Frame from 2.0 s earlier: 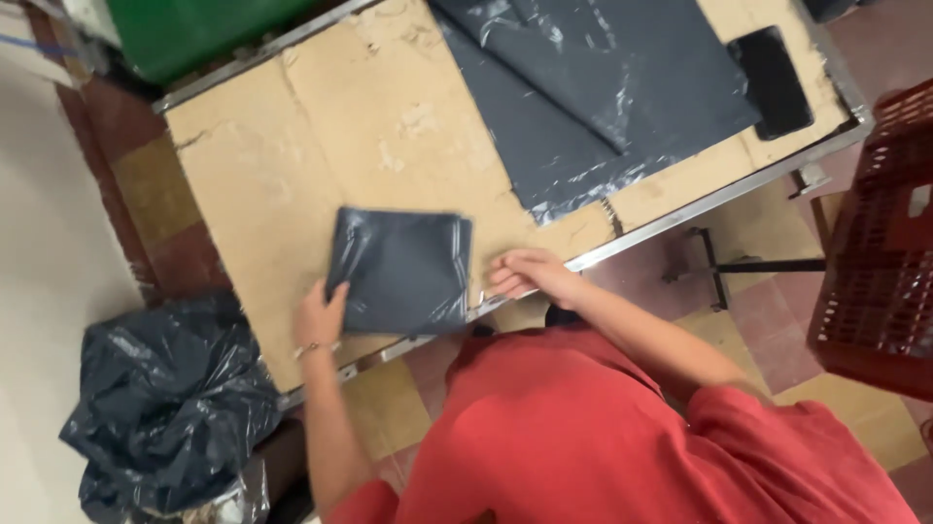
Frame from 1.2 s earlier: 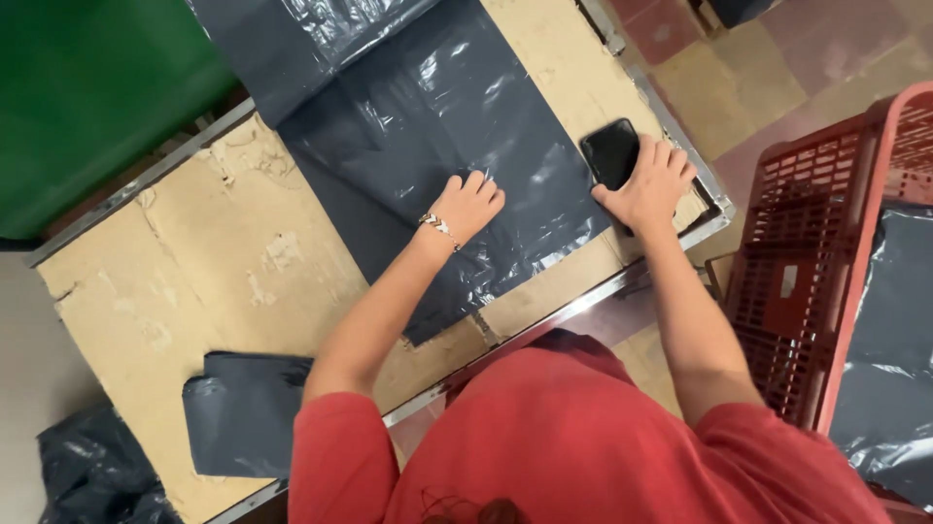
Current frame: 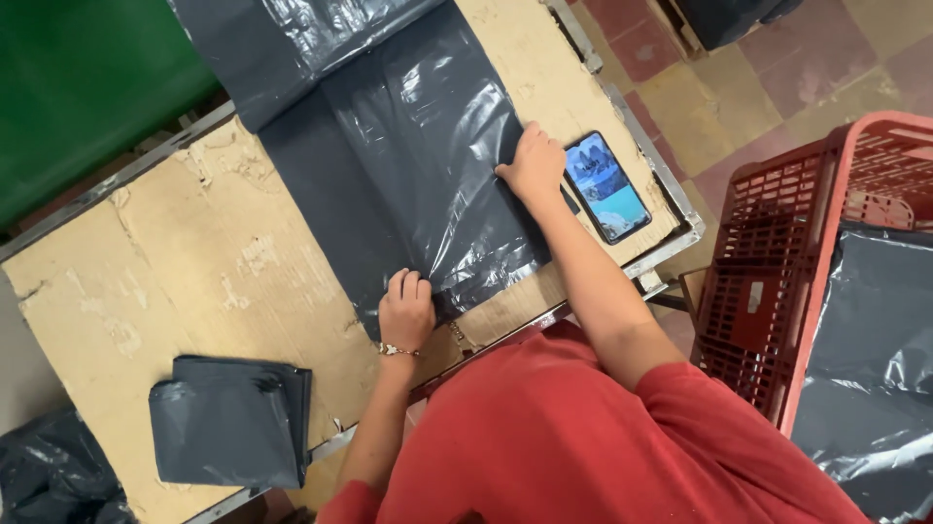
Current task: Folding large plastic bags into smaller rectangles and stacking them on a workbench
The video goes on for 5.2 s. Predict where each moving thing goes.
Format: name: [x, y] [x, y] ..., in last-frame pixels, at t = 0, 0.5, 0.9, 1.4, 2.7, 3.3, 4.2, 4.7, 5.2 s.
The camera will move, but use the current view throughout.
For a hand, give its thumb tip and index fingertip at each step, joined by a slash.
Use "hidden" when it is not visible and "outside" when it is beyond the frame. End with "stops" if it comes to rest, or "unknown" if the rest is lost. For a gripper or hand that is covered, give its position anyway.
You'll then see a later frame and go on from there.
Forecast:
dark gray plastic bag: [394, 146] [394, 180] [386, 226] [356, 310] [366, 170] [400, 242] [472, 239] [481, 240] [433, 290]
left hand: [424, 289]/[423, 292] [459, 325]/[427, 293] [380, 400]/[375, 380] [238, 432]/[233, 420] [320, 182]/[347, 163] [331, 287]/[291, 271] [393, 228]/[402, 239] [432, 233]/[420, 226] [179, 401]/[144, 404]
right hand: [498, 173]/[528, 137] [505, 181]/[508, 131] [566, 250]/[551, 222] [582, 255]/[594, 272] [398, 67]/[406, 55] [542, 257]/[505, 224] [536, 264]/[534, 276] [520, 255]/[537, 238] [472, 249]/[472, 240]

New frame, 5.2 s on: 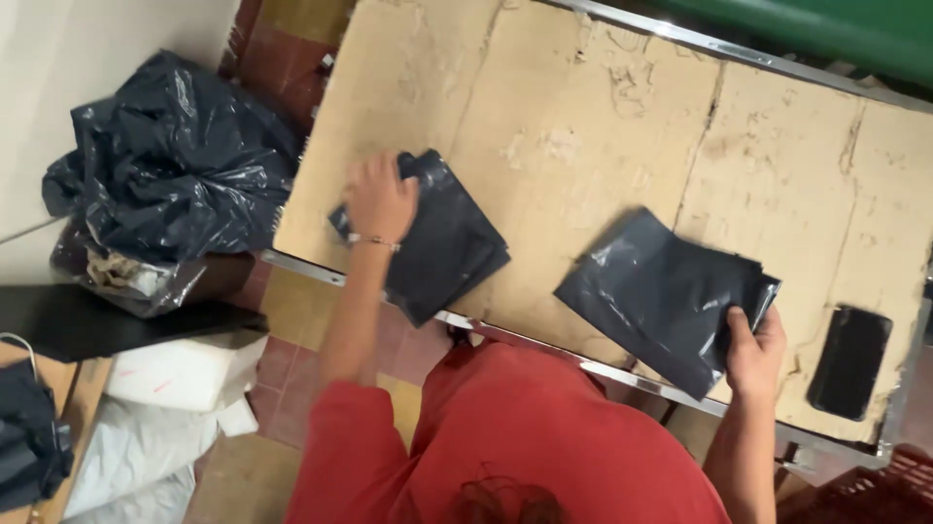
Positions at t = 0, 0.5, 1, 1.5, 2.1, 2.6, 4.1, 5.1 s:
dark gray plastic bag: [668, 301] [583, 279] [443, 221] [450, 222] [628, 402] outside hidden hidden
left hand: [425, 183]/[403, 159] [418, 178]/[408, 152] [386, 184]/[379, 165] [430, 185]/[411, 146] [668, 410]/[683, 319] outside [535, 93]/[533, 99] [452, 84]/[449, 108]
right hand: [740, 307]/[744, 300] [628, 295]/[663, 258] [494, 258]/[511, 248] [392, 308]/[391, 265] [650, 418]/[661, 394] outside [690, 219]/[716, 190] [660, 202]/[622, 213]

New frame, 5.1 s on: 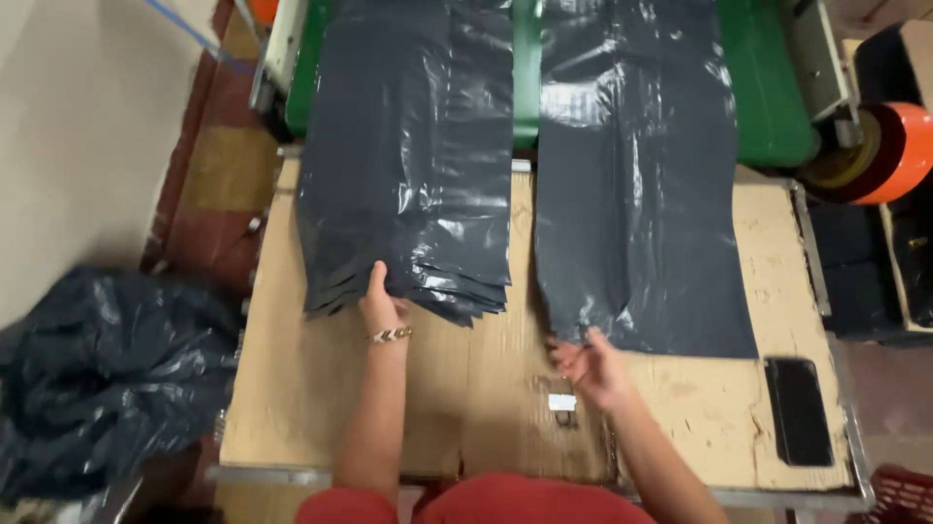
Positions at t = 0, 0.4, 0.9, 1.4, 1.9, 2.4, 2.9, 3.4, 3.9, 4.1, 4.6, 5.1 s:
dark gray plastic bag: [411, 160] [397, 315] [397, 336] [381, 351] [364, 388] [351, 340] [419, 262] [409, 254] [399, 321] [397, 314] [393, 316] [393, 417]
dark gray plastic bag: [639, 175] [653, 267] stops
left hand: [385, 260]/[387, 276] [360, 455]/[357, 474] [389, 423]/[388, 423] [382, 454]/[378, 452] outside/[255, 511] [178, 272]/[195, 263] [321, 261]/[301, 252] [400, 255]/[403, 247] [302, 270]/[300, 268] [338, 275]/[304, 258] [350, 383]/[326, 331] [379, 395]/[383, 418]
right hand: [596, 319]/[567, 335] [503, 372]/[493, 372] [501, 404]/[512, 372] [483, 403]/[492, 373] [503, 512]/[478, 469] [525, 309]/[535, 307] [491, 178]/[507, 167] [472, 171]/[481, 153] [487, 368]/[478, 353] [429, 358]/[442, 310] [460, 303]/[476, 268] [405, 486]/[405, 472]

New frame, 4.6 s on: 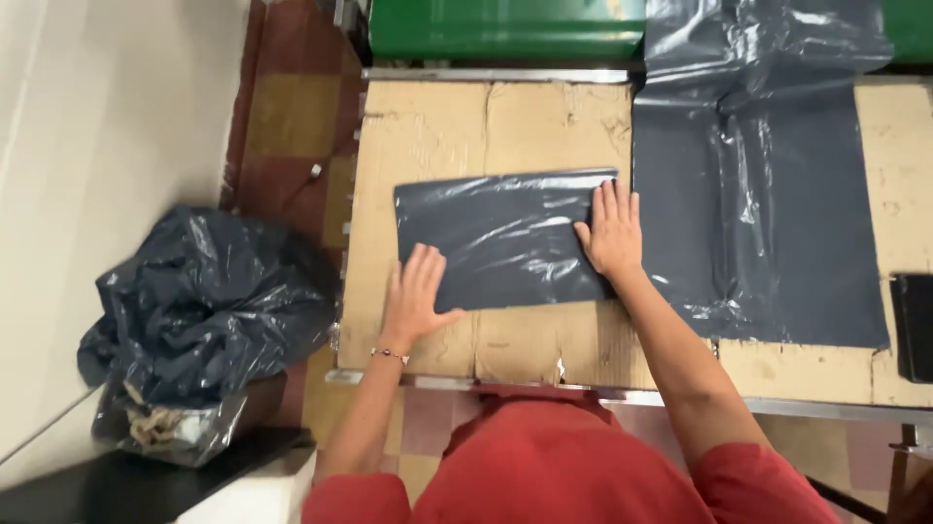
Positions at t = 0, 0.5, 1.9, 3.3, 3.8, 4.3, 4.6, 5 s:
dark gray plastic bag: [507, 240] [512, 335] [508, 300] stops
dark gray plastic bag: [758, 167] [758, 167] [674, 196] [642, 184] [657, 214] [658, 209] [665, 272] [658, 273]
left hand: [466, 305]/[440, 257] [496, 316]/[498, 339] [735, 360]/[745, 309] [614, 128]/[615, 140] [690, 219]/[672, 189] [727, 210]/[723, 191] [597, 159]/[637, 178] [616, 211]/[599, 192]
right hand: [567, 229]/[584, 193] [524, 400]/[520, 389] [813, 290]/[836, 297] [897, 129]/[909, 130] [801, 125]/[845, 121] [803, 104]/[818, 96] [880, 248]/[880, 238] [848, 344]/[826, 305]

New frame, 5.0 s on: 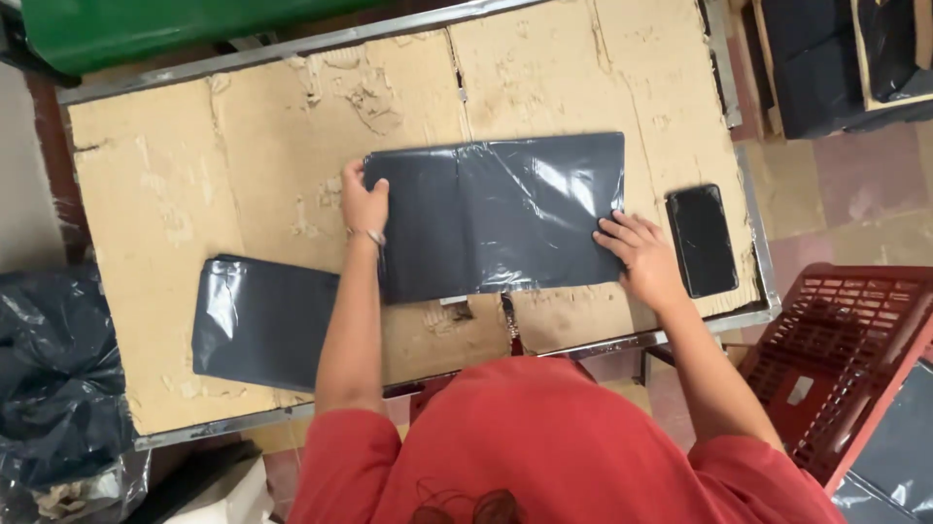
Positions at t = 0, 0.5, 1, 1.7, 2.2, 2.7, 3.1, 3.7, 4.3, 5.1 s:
dark gray plastic bag: [499, 215] [507, 208] [558, 227] [535, 264] [320, 295] [320, 299] [326, 370] [921, 462] [873, 410] [873, 410]
left hand: [395, 183]/[373, 165] [475, 311]/[470, 306] [492, 182]/[490, 194] [428, 325]/[401, 315] [223, 311]/[200, 313] [253, 305]/[204, 287] [277, 393]/[277, 382] outside [627, 482]/[636, 460] [471, 450]/[473, 436]
right hand: [626, 271]/[600, 238] [487, 317]/[476, 271] [601, 276]/[588, 277] [532, 288]/[544, 259] [350, 327]/[354, 306] [293, 402]/[265, 367] [356, 403]/[373, 333] outside/[915, 523] [914, 513]/outside outside

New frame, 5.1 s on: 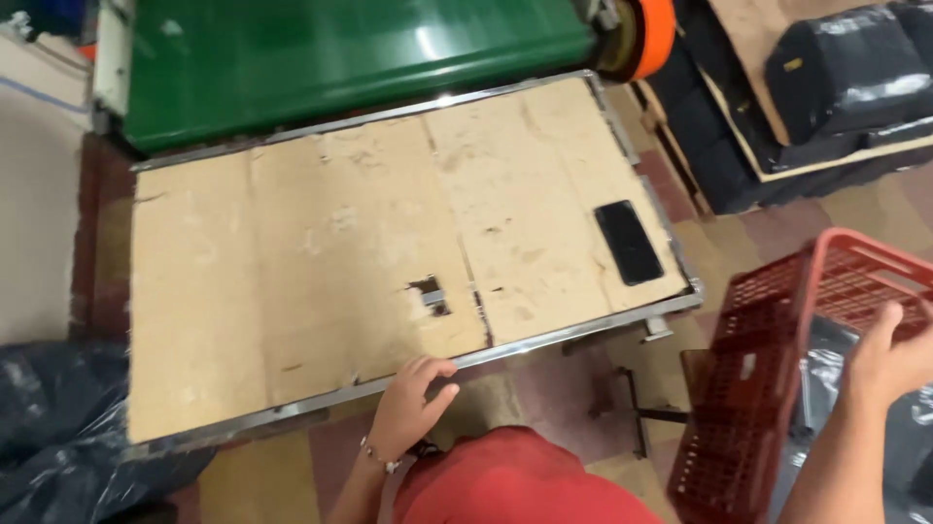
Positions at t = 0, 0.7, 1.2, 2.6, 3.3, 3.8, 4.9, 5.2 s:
dark gray plastic bag: hidden hidden outside outside [181, 61] outside [152, 196] [202, 201]
dark gray plastic bag: hidden hidden outside outside [433, 73] [500, 151] stops
left hand: [453, 385]/[454, 375] [252, 378]/[262, 369] [280, 296]/[284, 297] [253, 141]/[277, 145] [233, 215]/[250, 234] [174, 402]/[164, 389] [216, 357]/[197, 361] [302, 264]/[279, 235]
right hand: [886, 309]/[909, 305] [451, 259]/[473, 238] [450, 260]/[474, 240] [449, 111]/[445, 117] [442, 227]/[423, 239] [349, 316]/[354, 312] [386, 270]/[394, 241] [326, 169]/[325, 127]

